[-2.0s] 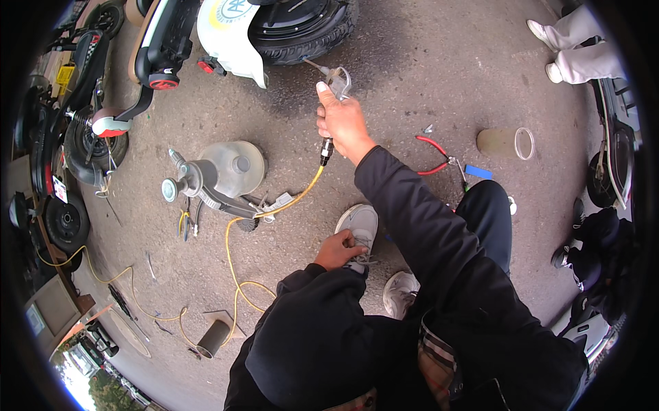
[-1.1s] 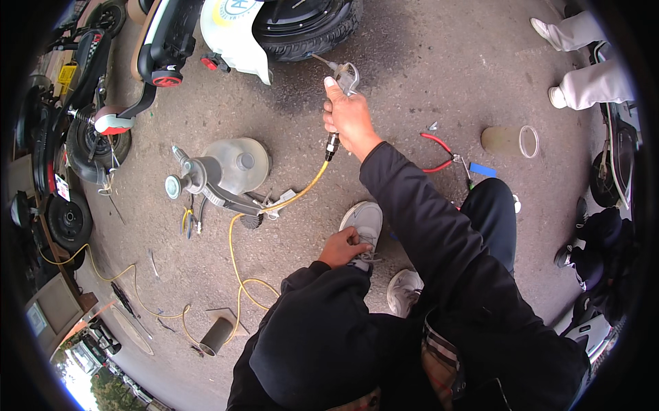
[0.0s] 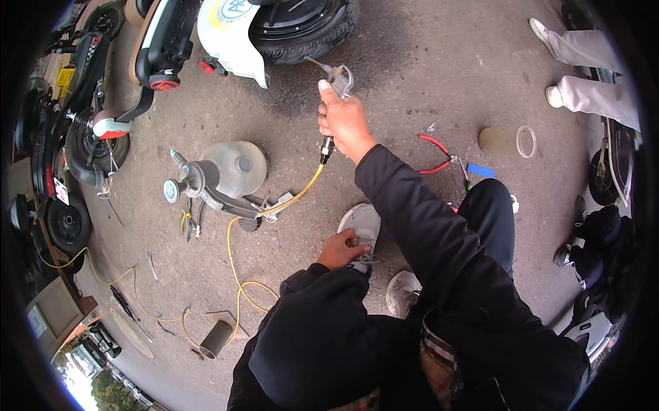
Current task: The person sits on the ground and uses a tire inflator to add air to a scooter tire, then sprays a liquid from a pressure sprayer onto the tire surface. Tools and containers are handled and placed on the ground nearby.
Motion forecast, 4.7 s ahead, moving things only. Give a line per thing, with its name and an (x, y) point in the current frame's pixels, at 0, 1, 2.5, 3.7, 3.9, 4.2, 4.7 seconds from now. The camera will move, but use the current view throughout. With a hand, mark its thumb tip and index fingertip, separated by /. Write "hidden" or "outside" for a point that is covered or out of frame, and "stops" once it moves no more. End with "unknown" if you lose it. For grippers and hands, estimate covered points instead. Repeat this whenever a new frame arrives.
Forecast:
metal air blow gun: (340, 82) (366, 161) (248, 253) (222, 266) stops
yellow air hose: (230, 227) (243, 249) (290, 278) (250, 277) (252, 283) (248, 286) (229, 317)
tire inflator with gauge and black hose: (267, 211) (267, 211) (267, 211) (265, 209) (259, 225) (237, 244) (195, 278)
left hand: (368, 249)/(352, 247) (372, 246)/(359, 243) (248, 247)/(251, 244) (273, 200)/(283, 201) (264, 218)/(270, 223) (242, 235)/(245, 238) (205, 250)/(232, 260)
right hand: (321, 82)/(325, 103) (360, 162)/(360, 163) (355, 208)/(352, 199) (359, 216)/(355, 202) (353, 217)/(348, 201) (349, 224)/(342, 207) (288, 280)/(280, 254)

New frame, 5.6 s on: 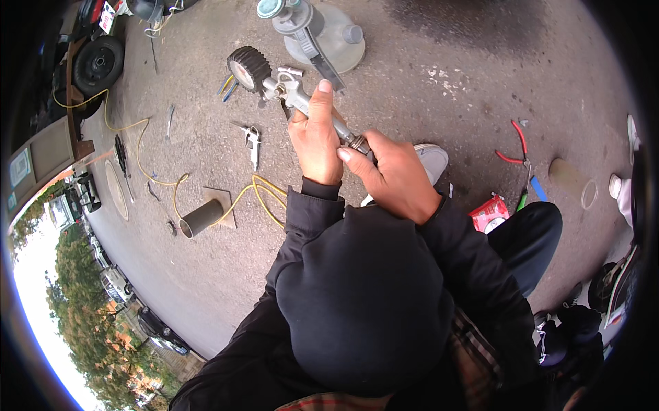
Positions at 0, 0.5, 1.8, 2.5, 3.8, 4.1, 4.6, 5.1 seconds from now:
yellow air hose: (255, 180) (284, 184) (426, 339) (358, 76) (302, 87) (301, 87) (305, 74) (302, 72)
tire inflator with gauge and black hose: (287, 91) (296, 92) hidden (510, 201) (518, 144) (518, 137) (536, 141) (536, 135)
left hand: (326, 87)/(333, 111) (309, 90)/(329, 120) unknown
right hand: (345, 154)/(370, 158) (335, 140)/(340, 162) (498, 161)/(512, 146) (586, 124)/(548, 101) outside/(510, 6) (511, 1)/(522, 5) (523, 0)/outside outside

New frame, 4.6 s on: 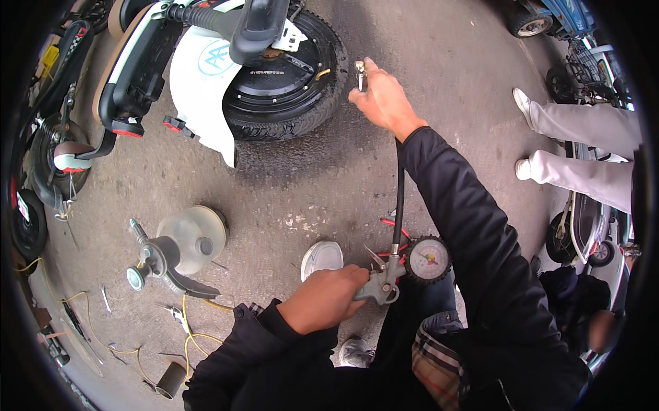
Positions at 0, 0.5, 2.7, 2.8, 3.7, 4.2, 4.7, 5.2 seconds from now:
tire inflator with gauge and black hose: (385, 282) (382, 280) (375, 271) (376, 271) (371, 259) stops
left hand: (361, 304)/(358, 285) (359, 303)/(354, 285) (357, 294)/(350, 280) (357, 294)/(350, 280) (355, 276)/(349, 256) stops
right hand: (355, 92)/(368, 72) (346, 85)/(343, 82) (319, 76)/(340, 72) (319, 76)/(340, 73) (317, 79)/(336, 77) stops

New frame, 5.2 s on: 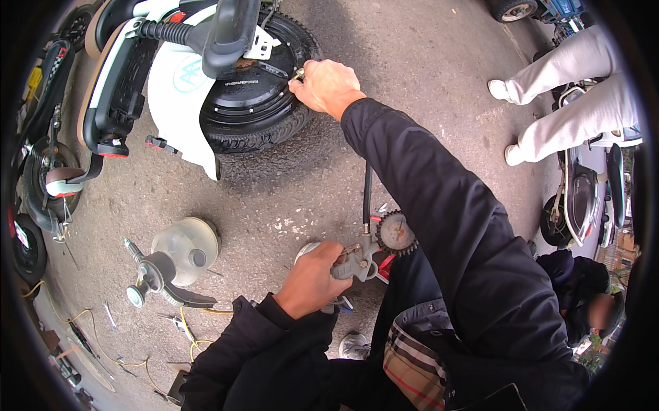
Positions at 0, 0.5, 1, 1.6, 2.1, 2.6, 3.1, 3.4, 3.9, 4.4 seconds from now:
yellow air hose: (184, 319) (185, 319) (234, 323) (237, 323) (237, 322) (237, 322) (237, 323) (237, 322) (251, 318) (253, 317)
left hand: (348, 277)/(338, 259) (348, 277)/(339, 260) (346, 276)/(336, 260) (345, 275)/(336, 255) (346, 274)/(335, 259) (346, 274)/(335, 259) (346, 275)/(336, 255) (352, 275)/(342, 248) (369, 260)/(347, 288) (372, 267)/(345, 287)

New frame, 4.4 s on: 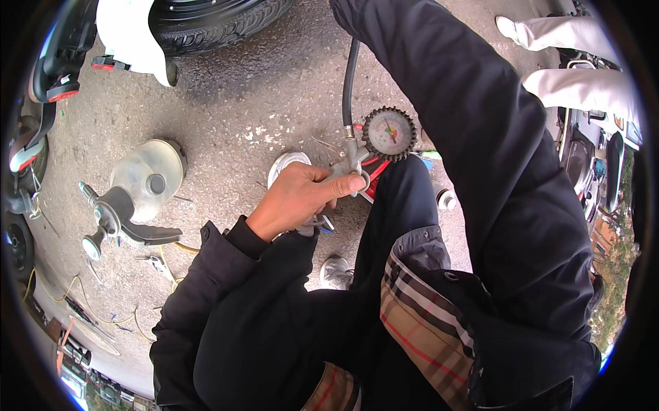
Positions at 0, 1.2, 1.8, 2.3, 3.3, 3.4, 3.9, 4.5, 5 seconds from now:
yellow air hose: (169, 273) (127, 270) (134, 301) stops
tire inflator with gauge and black hose: (354, 161) (215, 280) (172, 297) (172, 297) hidden hidden hidden hidden hidden
translucent pressure sprayer: (135, 190) (135, 190) (135, 190) (135, 190) (135, 190) (135, 190) (135, 190) (152, 190) (377, 174)
black scooter rear wheel: (214, 14) (214, 14) (214, 14) outside outside stops
left hand: (360, 182)/(327, 207) (216, 291)/(209, 287) (223, 258)/(222, 255) (252, 229)/(249, 222) (415, 281)/(426, 263) (383, 304)/(386, 277) unknown
right hand: outside (260, 172)/(262, 169) (252, 57)/(270, 21) (315, 38)/(313, 0) (460, 287)/(461, 284) (443, 280)/(444, 276) (476, 168)/(466, 168) (326, 226)/(330, 217) (390, 218)/(352, 169)

